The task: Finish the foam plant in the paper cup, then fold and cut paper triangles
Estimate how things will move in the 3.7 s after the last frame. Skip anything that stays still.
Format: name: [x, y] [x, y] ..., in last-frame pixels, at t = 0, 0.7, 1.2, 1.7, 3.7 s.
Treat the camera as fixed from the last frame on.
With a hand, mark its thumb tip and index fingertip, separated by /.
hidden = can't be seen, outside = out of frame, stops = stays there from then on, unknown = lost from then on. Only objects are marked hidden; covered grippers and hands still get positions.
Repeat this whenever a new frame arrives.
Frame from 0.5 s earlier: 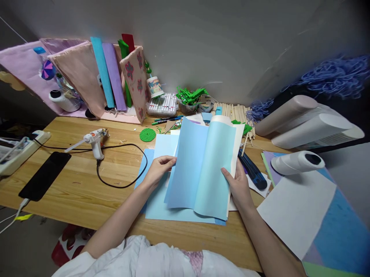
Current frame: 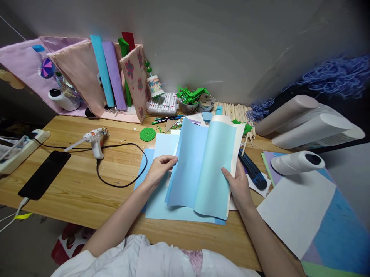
stack of pastel paper sheets: [216, 169] [217, 170] [218, 167] [237, 174] [219, 181]
blue paper sheet: [188, 165] [185, 165] [186, 163] [197, 162] [183, 178]
left hand: [179, 159]/[179, 160] [179, 163]/[172, 170] [178, 160]/[176, 167] [185, 166]/[190, 158] [176, 163]/[177, 157]
right hand: [223, 167]/[231, 153] [223, 167]/[231, 152] [227, 167]/[234, 151] [241, 169]/[244, 153] [229, 170]/[229, 156]

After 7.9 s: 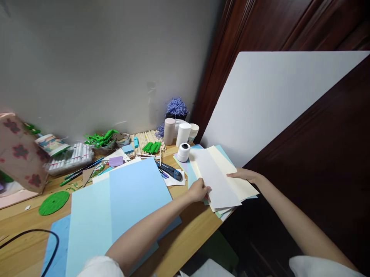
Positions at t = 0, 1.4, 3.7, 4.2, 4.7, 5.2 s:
right hand: [227, 177]/[224, 175] outside outside unknown

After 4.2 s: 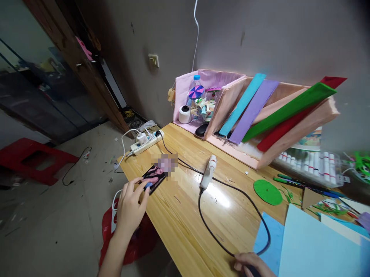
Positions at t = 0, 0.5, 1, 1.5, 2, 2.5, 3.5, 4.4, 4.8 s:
left hand: [148, 190]/[151, 181] [153, 186]/[156, 177] [160, 184]/[150, 166] [152, 183]/[150, 177] [152, 181]/[149, 176] [155, 180]/[149, 174] [159, 190]/[150, 173] [158, 166]/[162, 156] [155, 167]/[158, 159]

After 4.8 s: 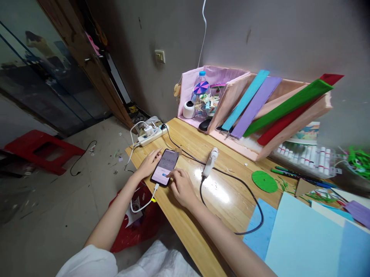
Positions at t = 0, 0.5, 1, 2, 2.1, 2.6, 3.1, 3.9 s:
right hand: [175, 182]/[168, 177] [178, 177]/[174, 168] [177, 170]/[174, 160] [177, 171]/[173, 161] [179, 172]/[175, 162] [179, 173]/[173, 169] stops

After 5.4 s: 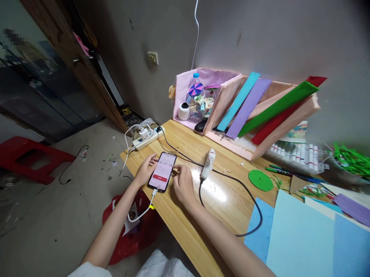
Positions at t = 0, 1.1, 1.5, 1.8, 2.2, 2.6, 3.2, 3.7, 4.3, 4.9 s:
black oval case: [200, 126] [200, 126] [198, 123] [192, 133] outside outside [310, 253] [306, 251] stops
left hand: [158, 164]/[157, 154] [204, 127]/[202, 123] [202, 124]/[201, 120] [197, 146]/[196, 132] outside outside [209, 212]/[215, 210] [167, 161]/[169, 153] [156, 172]/[155, 163] [150, 170]/[152, 164]
right hand: [178, 177]/[174, 169] [357, 215]/[355, 213] outside [353, 250]/[341, 234] outside outside [325, 270]/[321, 245] [270, 253]/[266, 232] [183, 193]/[177, 181] [171, 174]/[168, 165]

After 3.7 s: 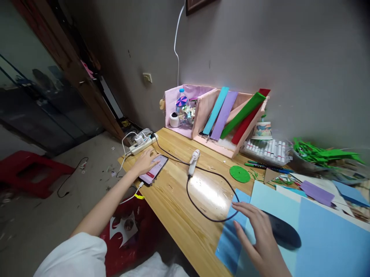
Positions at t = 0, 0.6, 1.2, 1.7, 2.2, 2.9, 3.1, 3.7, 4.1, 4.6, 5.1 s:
left hand: [159, 161]/[161, 155] [150, 171]/[149, 164] [144, 169]/[147, 165] stops
right hand: [236, 225]/[233, 209] [170, 185]/[166, 175] [162, 172]/[160, 165] [167, 172]/[163, 165] [157, 184]/[151, 176] [159, 181]/[155, 174] [162, 180]/[158, 170] [161, 178]/[160, 165] [161, 180]/[158, 171] [159, 182]/[152, 180] [163, 181]/[157, 170]

